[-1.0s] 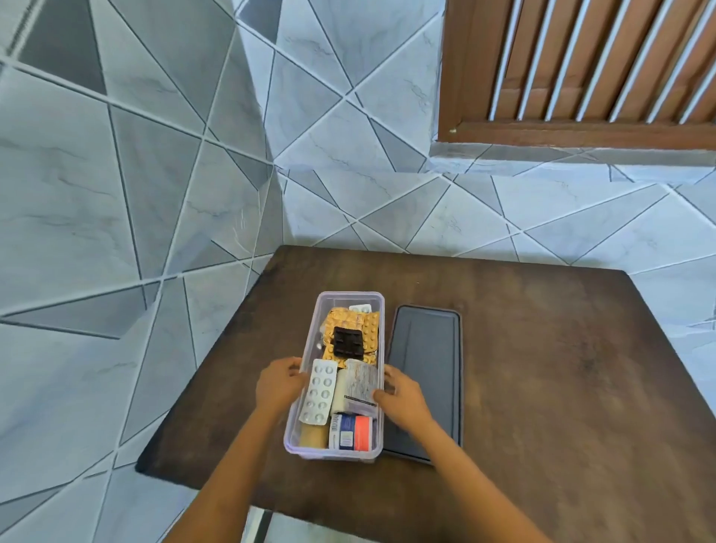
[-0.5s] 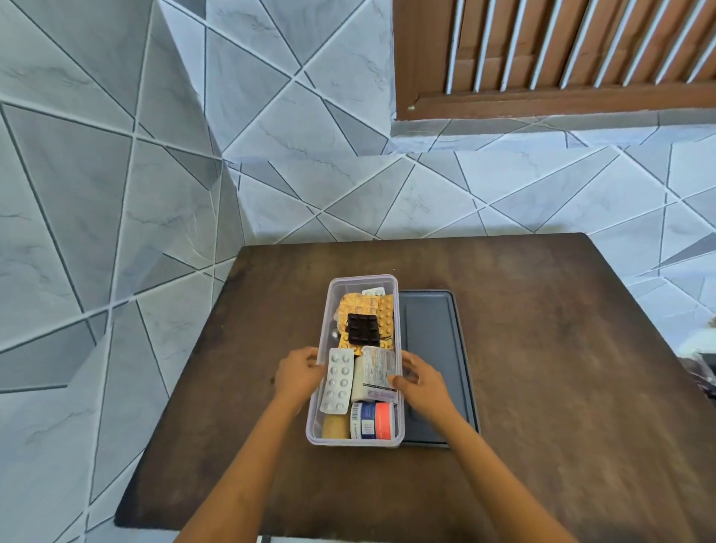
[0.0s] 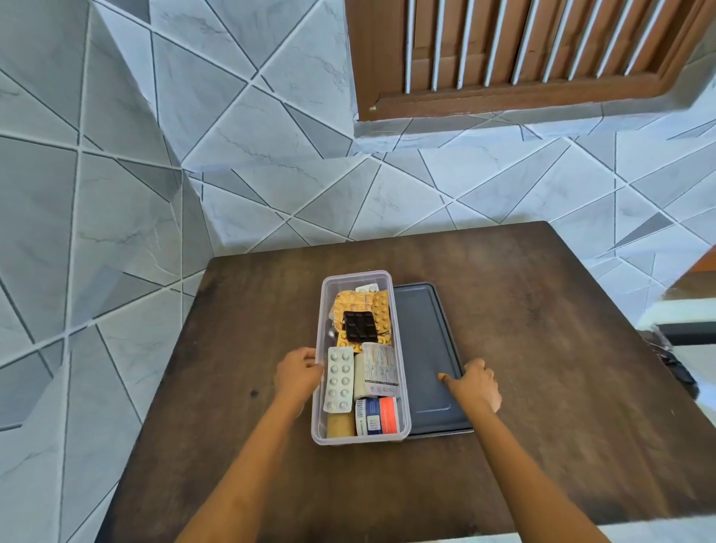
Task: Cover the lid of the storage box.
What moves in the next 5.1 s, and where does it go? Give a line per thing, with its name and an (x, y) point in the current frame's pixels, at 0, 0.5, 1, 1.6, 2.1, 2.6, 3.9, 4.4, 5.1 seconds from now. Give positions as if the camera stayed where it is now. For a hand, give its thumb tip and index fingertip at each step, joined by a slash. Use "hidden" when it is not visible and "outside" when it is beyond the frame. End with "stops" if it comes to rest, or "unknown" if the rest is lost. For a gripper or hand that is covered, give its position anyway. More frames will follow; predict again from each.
clear plastic storage box of medicines: (360, 358) (382, 351) (397, 358) (400, 359) (401, 358) (398, 354) (405, 363) stops
dark grey rectangular lid: (425, 356) (480, 331) (431, 303) (400, 348) (399, 348) (394, 344) (408, 352) (406, 346) (404, 340)
left hand: (320, 365)/(321, 355) (342, 358)/(348, 346) (387, 321)/(395, 329) (365, 337)/(354, 325) (366, 344)/(356, 329) (361, 346)/(360, 346) (364, 350)/(364, 370) (367, 344)/(374, 358) (365, 318)/(367, 330)
right hand: (440, 376)/(469, 373) (504, 323)/(510, 312) (425, 342)/(419, 319) (442, 370)/(451, 352) (448, 374)/(444, 367) (445, 373)/(445, 371) (442, 348)/(440, 366) (440, 343)/(448, 361) (431, 312)/(428, 317)

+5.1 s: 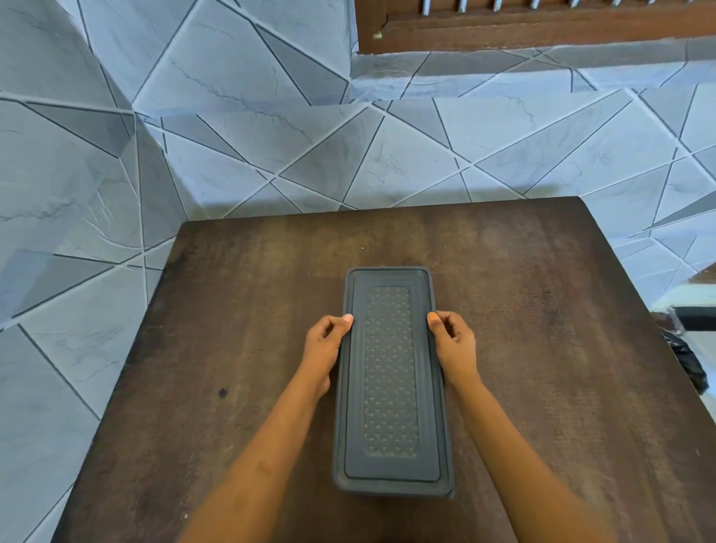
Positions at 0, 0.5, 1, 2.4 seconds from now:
clear plastic storage box of medicines: (390, 375) (390, 376) (390, 376) (380, 279)
dark grey rectangular lid: (390, 371) (390, 373) (390, 373) (380, 266)
left hand: (351, 319)/(351, 334) (349, 266)/(359, 278) (347, 264)/(351, 286) (360, 277)/(335, 270)
right hand: (430, 315)/(426, 320) (424, 269)/(417, 288) (424, 267)/(419, 284) (403, 275)/(425, 254)

